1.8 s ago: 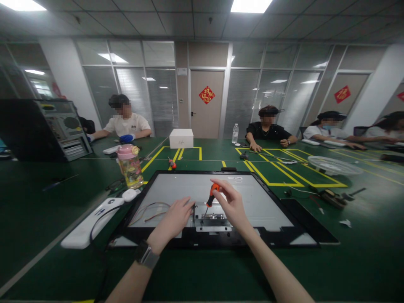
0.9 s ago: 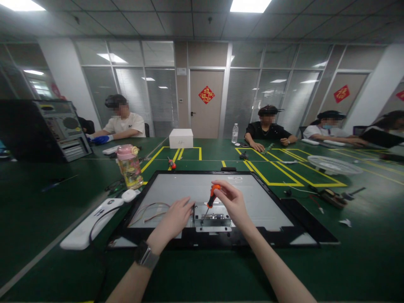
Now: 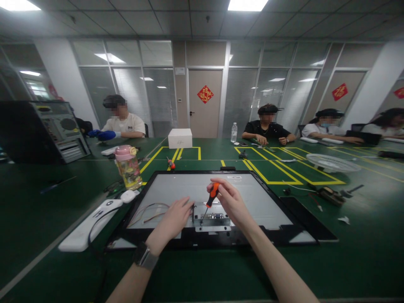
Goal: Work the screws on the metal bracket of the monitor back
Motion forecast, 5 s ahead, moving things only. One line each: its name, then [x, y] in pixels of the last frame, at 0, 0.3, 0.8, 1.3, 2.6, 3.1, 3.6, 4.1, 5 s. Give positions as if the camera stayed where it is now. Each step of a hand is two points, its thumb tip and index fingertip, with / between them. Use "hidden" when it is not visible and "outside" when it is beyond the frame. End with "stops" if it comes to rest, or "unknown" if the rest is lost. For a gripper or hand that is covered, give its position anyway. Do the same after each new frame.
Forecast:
right hand: [218, 185]/[211, 181] [216, 189]/[212, 188] [214, 188]/[211, 182] [215, 189]/[210, 186] [217, 189]/[212, 189] [216, 188]/[208, 180] stops

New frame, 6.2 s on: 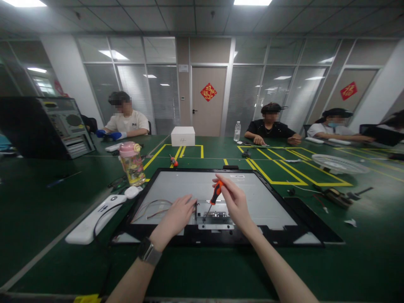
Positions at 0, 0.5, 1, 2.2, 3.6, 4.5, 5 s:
orange and black screwdriver: [215, 197] [215, 198] [215, 198] [215, 199] [214, 197] [229, 190] [227, 192]
right hand: [222, 187]/[214, 176] [224, 186]/[214, 177] [223, 187]/[214, 176] [216, 188]/[215, 184] [221, 185]/[214, 181] [226, 182]/[225, 174] [224, 184]/[224, 178]

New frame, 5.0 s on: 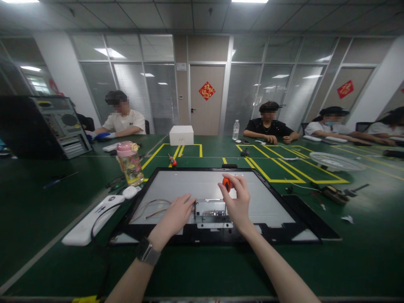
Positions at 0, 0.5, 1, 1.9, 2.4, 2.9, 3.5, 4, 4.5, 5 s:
right hand: [222, 183]/[222, 177] [232, 175]/[226, 175] [229, 177]/[222, 175] [228, 177]/[223, 176] [229, 175]/[227, 175] [229, 175]/[226, 175] [229, 177]/[223, 175] [226, 179]/[218, 177] [223, 181]/[222, 180] [222, 180]/[219, 178]

